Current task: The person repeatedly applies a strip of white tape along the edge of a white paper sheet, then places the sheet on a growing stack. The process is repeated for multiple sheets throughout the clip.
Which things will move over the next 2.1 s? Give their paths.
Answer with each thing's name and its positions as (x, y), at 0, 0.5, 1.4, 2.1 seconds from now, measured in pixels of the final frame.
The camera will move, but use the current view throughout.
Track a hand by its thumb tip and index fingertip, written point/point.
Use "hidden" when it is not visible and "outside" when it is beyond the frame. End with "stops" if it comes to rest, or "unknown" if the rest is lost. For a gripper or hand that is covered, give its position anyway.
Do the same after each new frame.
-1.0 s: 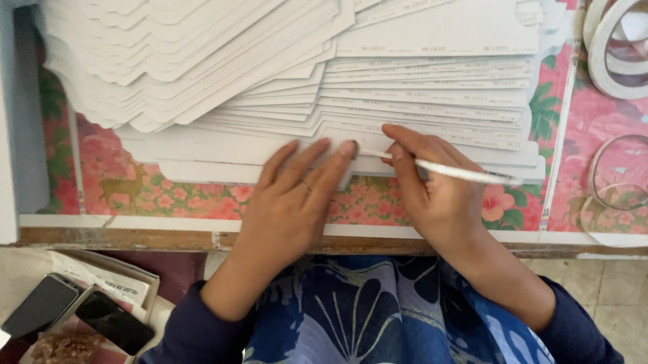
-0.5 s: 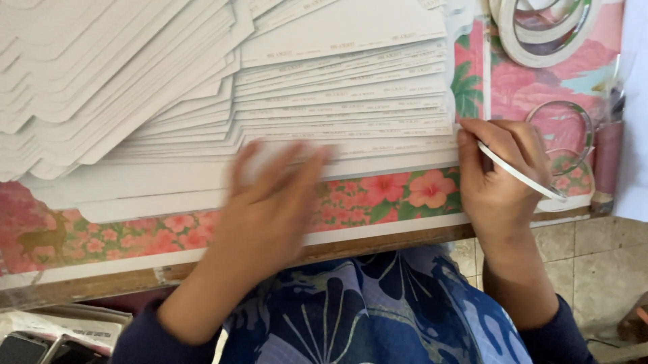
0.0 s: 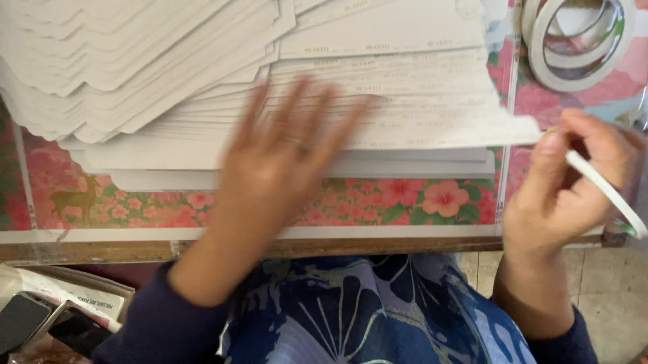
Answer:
thin white tape roll: (606, 193) (549, 193) (529, 215) (531, 202)
white die-cut paper sheet: (309, 142) (265, 135) hidden hidden
white die-cut paper sheet: (294, 164) (294, 164) (294, 164) (269, 169)
left hand: (317, 133)/(369, 107) (294, 156)/(351, 105) (277, 208)/(295, 178) (206, 170)/(243, 158)
right hand: (561, 138)/(571, 117) (524, 159)/(518, 128) (483, 166)/(489, 154) (488, 158)/(488, 147)

